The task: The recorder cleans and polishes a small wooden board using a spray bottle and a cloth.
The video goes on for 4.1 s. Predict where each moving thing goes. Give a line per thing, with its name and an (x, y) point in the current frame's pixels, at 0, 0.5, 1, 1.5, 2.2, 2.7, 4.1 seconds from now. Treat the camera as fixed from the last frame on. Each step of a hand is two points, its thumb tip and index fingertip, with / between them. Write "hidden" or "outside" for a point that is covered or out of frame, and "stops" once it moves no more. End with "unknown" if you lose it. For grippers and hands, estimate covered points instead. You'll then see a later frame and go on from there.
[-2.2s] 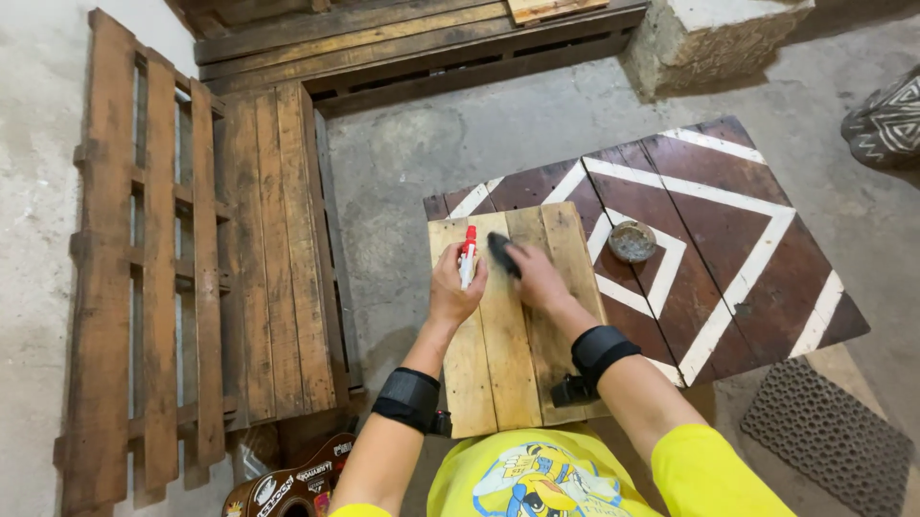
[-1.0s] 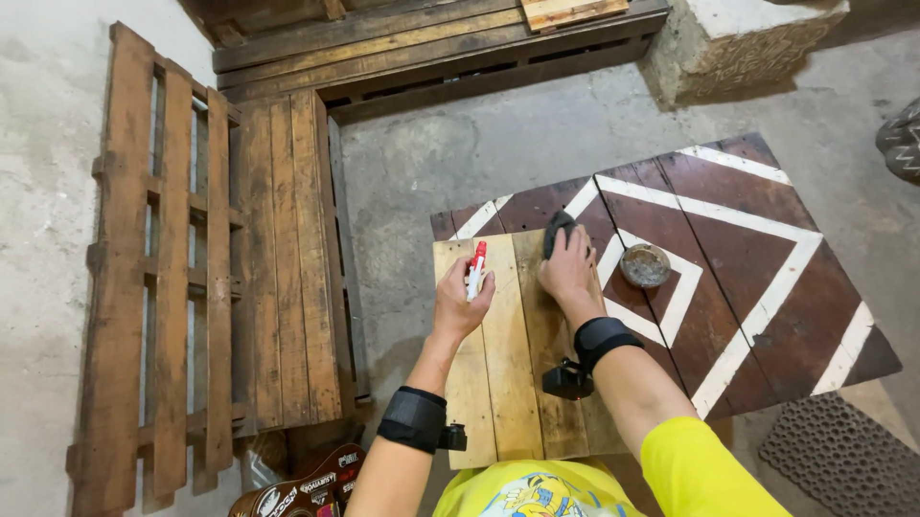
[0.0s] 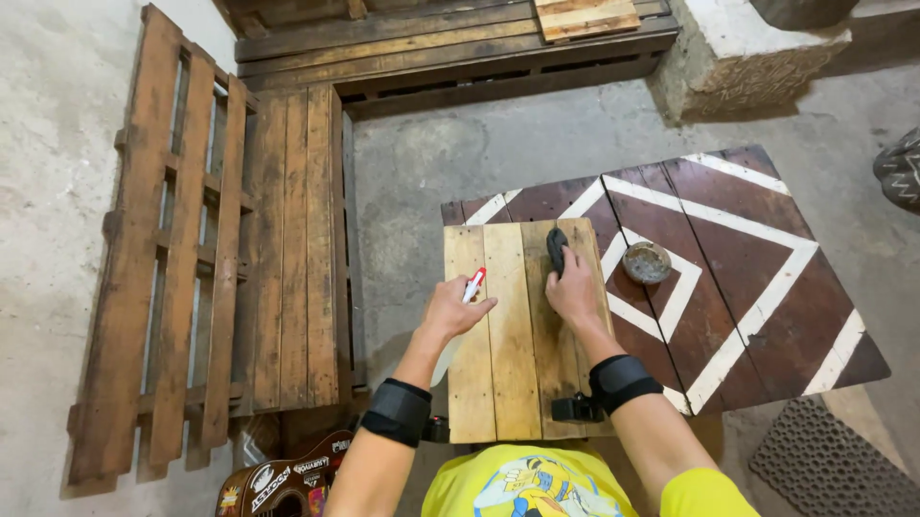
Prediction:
white spray bottle with red nozzle: (464, 302) (457, 315) (440, 320) (425, 314) (436, 308) (464, 297) (419, 347)
dark cleaning cloth: (556, 248) (552, 254) (522, 232) (441, 260) (449, 256) (532, 234) (454, 280)
left hand: (494, 300)/(471, 296) (489, 315)/(465, 316) (474, 312)/(449, 313) (454, 304)/(435, 304) (466, 297)/(453, 293) (494, 283)/(475, 287) (445, 329)/(430, 333)
right hand: (556, 272)/(567, 245) (552, 275)/(563, 250) (512, 256)/(523, 228) (455, 287)/(438, 263) (457, 294)/(443, 260) (537, 261)/(533, 227) (460, 313)/(445, 280)

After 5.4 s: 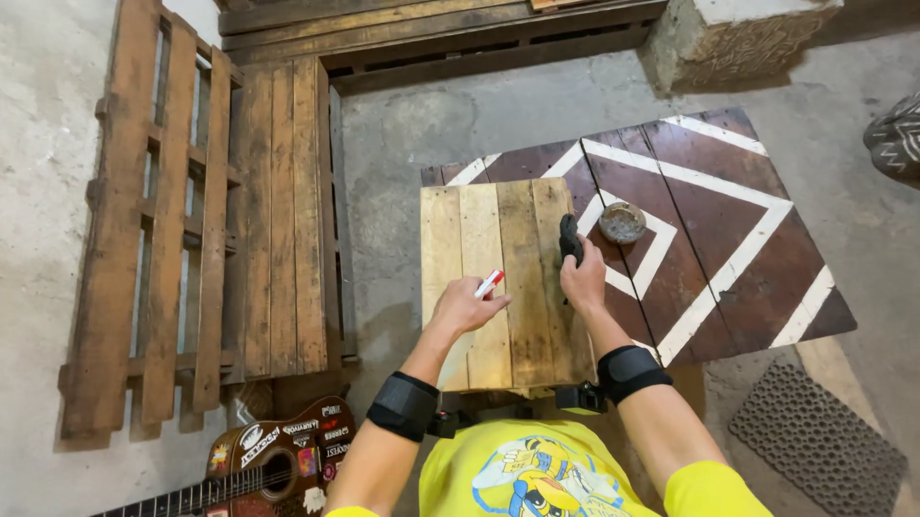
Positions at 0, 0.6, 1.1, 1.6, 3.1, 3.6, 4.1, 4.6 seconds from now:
white spray bottle with red nozzle: (479, 296) (448, 327) (427, 321) (394, 322) (434, 318) (434, 321) (429, 329) (424, 344)
dark cleaning cloth: (571, 240) (559, 239) (538, 239) (453, 230) (468, 261) (464, 279) (549, 265) (461, 294)
small light wooden plank board: (505, 283) (507, 290) (503, 293) (493, 291) (501, 299) (496, 302) (490, 305) (510, 301)
left hand: (508, 299)/(485, 303) (485, 325)/(458, 329) (467, 314)/(433, 326) (430, 313)/(404, 313) (465, 305)/(443, 304) (465, 311)/(445, 308) (461, 321)/(441, 316) (459, 332)/(436, 329)
right hand: (573, 254)/(580, 233) (562, 256)/(567, 233) (528, 266)/(543, 230) (452, 258)/(445, 225) (467, 297)/(463, 257) (471, 307)/(459, 277) (533, 294)/(551, 259) (468, 325)/(461, 287)

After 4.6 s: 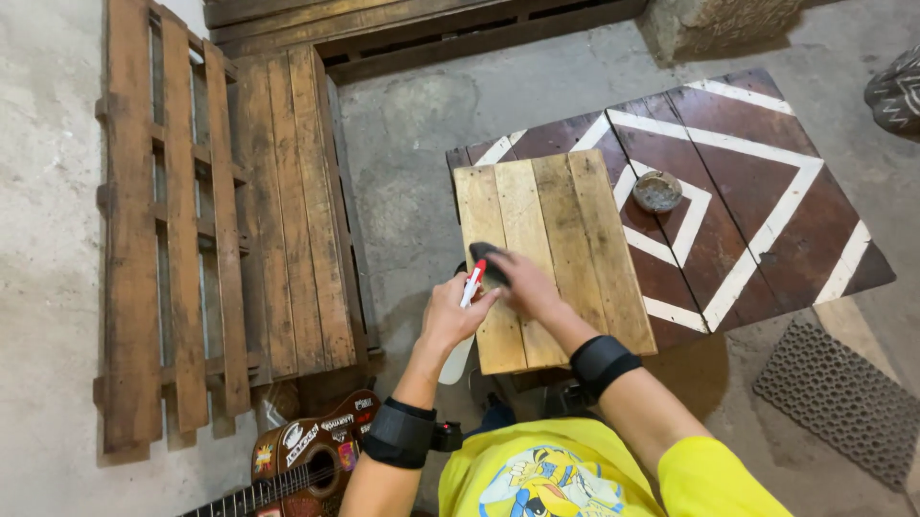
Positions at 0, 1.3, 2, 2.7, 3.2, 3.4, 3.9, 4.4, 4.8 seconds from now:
white spray bottle with red nozzle: (464, 307) (527, 332) (526, 341) (472, 318) (438, 321) (446, 318) (477, 315) (480, 316) (473, 320)
dark cleaning cloth: (490, 261) (631, 250) (615, 257) (581, 232) (476, 239) (472, 254) (547, 230) (549, 236) (502, 267)
small light wooden plank board: (548, 258) (548, 276) (551, 272) (545, 256) (535, 258) (530, 261) (530, 267) (533, 268) (544, 270)
left hand: (499, 292)/(475, 293) (560, 317)/(536, 320) (563, 332)/(537, 330) (510, 318)/(477, 324) (473, 314)/(445, 310) (482, 312)/(456, 305) (512, 308)/(482, 303) (514, 308)/(483, 311) (501, 310)/(480, 312)
right hand: (500, 292)/(490, 255) (634, 251)/(645, 228) (619, 258)/(625, 237) (563, 240)/(584, 217) (469, 267)/(463, 234) (471, 289)/(456, 260) (544, 255)/(550, 225) (537, 259)/(546, 224) (495, 307)/(482, 268)

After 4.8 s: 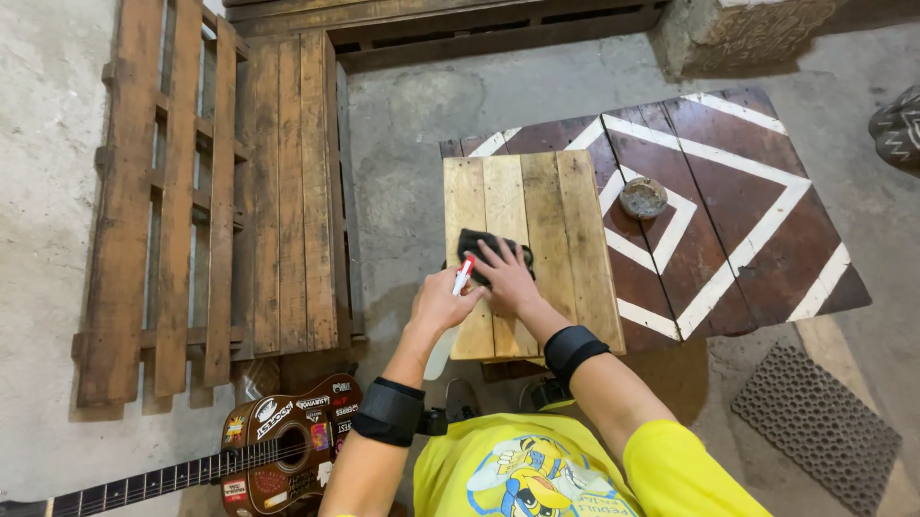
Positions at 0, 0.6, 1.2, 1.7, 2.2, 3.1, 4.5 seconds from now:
white spray bottle with red nozzle: (454, 299) (473, 307) (484, 307) (497, 313) (480, 334) (504, 332) (450, 339)
dark cleaning cloth: (489, 250) (542, 251) (535, 273) (570, 222) (567, 244) (630, 257) (590, 253)
left hand: (483, 290)/(462, 291) (505, 294)/(484, 296) (517, 292)/(494, 294) (532, 300)/(511, 300) (513, 316)/(495, 317) (543, 343)/(514, 327) (489, 345)/(460, 334)
right hand: (480, 289)/(469, 249) (537, 287)/(534, 248) (538, 308)/(517, 271) (566, 258)/(566, 219) (557, 276)/(554, 238) (628, 273)/(645, 249) (583, 272)/(600, 244)

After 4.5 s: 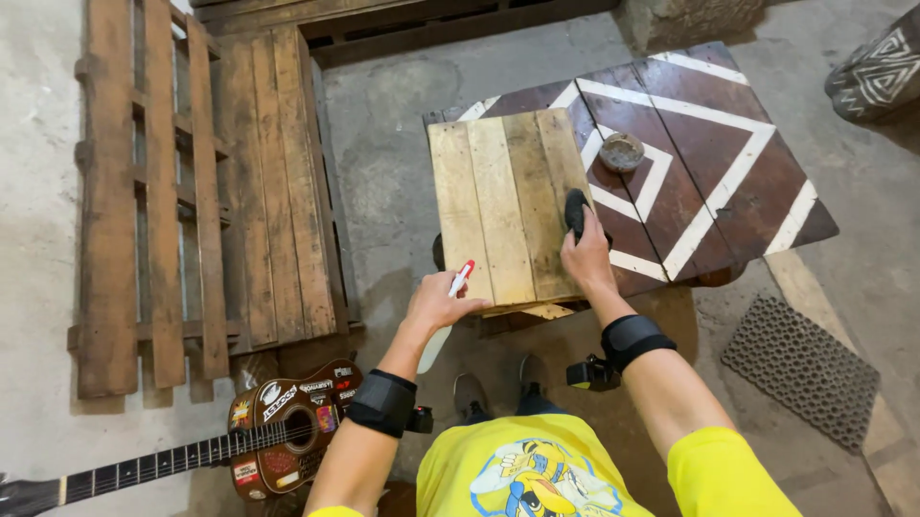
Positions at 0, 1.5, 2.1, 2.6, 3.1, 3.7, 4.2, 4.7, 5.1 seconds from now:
white spray bottle with red nozzle: (450, 300) (503, 301) (482, 308) (457, 315) (483, 319) (502, 333) (465, 342) (434, 352) (461, 348)
dark cleaning cloth: (576, 213) (569, 212) (555, 230) (474, 252) (538, 249) (591, 250) (526, 265) (451, 283) (504, 285)
small light wooden plank board: (515, 208) (538, 220) (539, 218) (525, 212) (528, 219) (541, 221) (529, 224) (515, 230) (513, 233)
left hand: (488, 302)/(459, 296) (541, 295)/(510, 292) (517, 299)/(490, 301) (488, 304)/(468, 301) (516, 309)/(492, 308) (533, 317)/(509, 319) (493, 324)/(474, 325) (463, 336)/(444, 334) (492, 335)/(471, 333)
right hand: (572, 231)/(586, 203) (563, 245)/(559, 209) (533, 263)/(533, 227) (466, 299)/(456, 262) (527, 283)/(524, 245) (581, 285)/(585, 248) (505, 301)/(502, 266) (456, 331)/(434, 305) (519, 325)/(494, 299)

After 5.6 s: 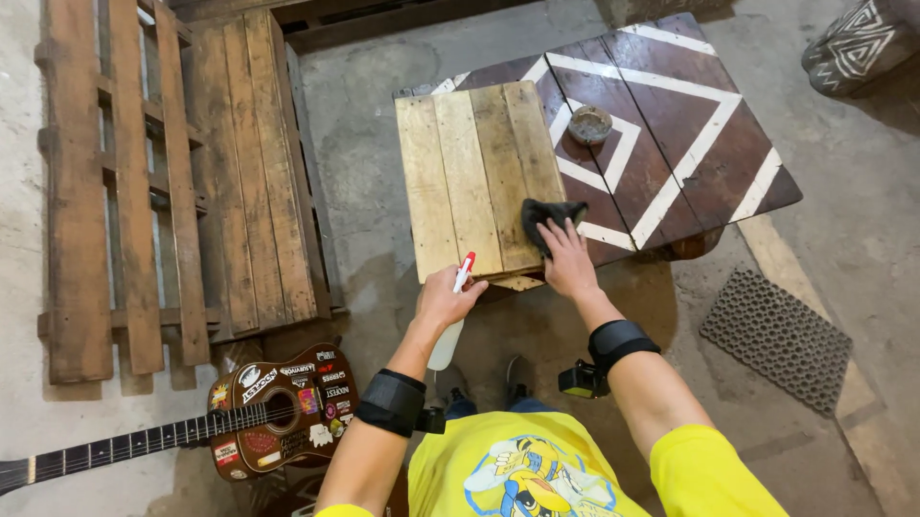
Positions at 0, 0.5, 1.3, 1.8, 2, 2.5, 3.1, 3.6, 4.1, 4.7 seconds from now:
white spray bottle with red nozzle: (456, 296) (445, 300) (391, 316) (387, 304) (407, 292) (471, 263) (514, 254) (517, 228) (517, 206) (532, 171)
dark cleaning cloth: (549, 223) (505, 240) (418, 248) (418, 242) (464, 228) (538, 214) (545, 176) (540, 173) (545, 162) (537, 139)
small light wooden plank board: (480, 181) (478, 179) (460, 183) (455, 184) (464, 184) (496, 187) (505, 187) (498, 178) (504, 174) (504, 184)
left hand: (484, 285)/(465, 284) (474, 285)/(454, 286) (420, 297)/(401, 301) (414, 288)/(398, 289) (434, 279)/(415, 281) (503, 251)/(482, 252) (544, 236)/(521, 242) (547, 216)/(525, 220) (548, 191)/(527, 197) (555, 153)/(539, 164)
right hand: (546, 260)/(537, 224) (490, 278)/(487, 243) (423, 297)/(398, 266) (438, 284)/(412, 259) (480, 270)/(453, 242) (538, 253)/(529, 218) (543, 210)/(535, 176) (542, 214)/(529, 178) (542, 197)/(535, 162) (542, 173)/(529, 145)

